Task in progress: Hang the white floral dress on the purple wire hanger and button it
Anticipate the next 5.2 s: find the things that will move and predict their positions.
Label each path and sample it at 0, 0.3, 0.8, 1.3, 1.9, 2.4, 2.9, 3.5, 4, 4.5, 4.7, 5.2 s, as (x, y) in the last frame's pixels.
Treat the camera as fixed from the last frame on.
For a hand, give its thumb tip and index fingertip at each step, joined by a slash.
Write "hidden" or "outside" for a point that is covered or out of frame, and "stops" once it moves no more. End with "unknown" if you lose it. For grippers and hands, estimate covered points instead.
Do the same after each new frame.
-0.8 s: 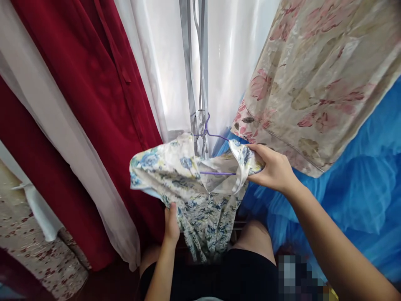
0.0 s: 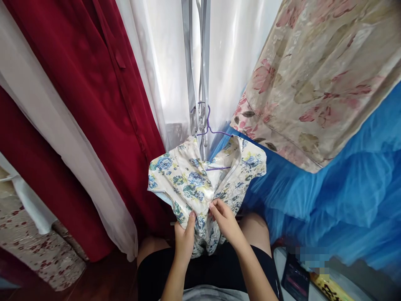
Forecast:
white floral dress: (204, 191) (205, 193) (212, 188) (206, 186) (209, 187) (207, 176) (217, 178) (229, 181) (224, 240) (214, 227) (203, 206) (197, 190)
left hand: (195, 212)/(192, 208) (181, 210)/(174, 205) (211, 214)/(210, 220) (215, 231)/(223, 229) (207, 153)/(211, 149) (184, 132)/(185, 134) (159, 169)/(159, 172) (198, 189)/(199, 189) (227, 208)/(240, 219) (182, 222)/(176, 227) (166, 196)/(167, 196) (179, 156)/(176, 158)
right hand: (209, 202)/(211, 212) (208, 207)/(211, 217) (209, 209)/(213, 221) (207, 145)/(209, 156) (215, 152)/(214, 159) (208, 164)/(211, 171) (215, 185)/(213, 190) (234, 190)/(227, 189) (231, 251)/(224, 246) (227, 210)/(223, 208) (223, 176)/(219, 167) (214, 168)/(213, 172)

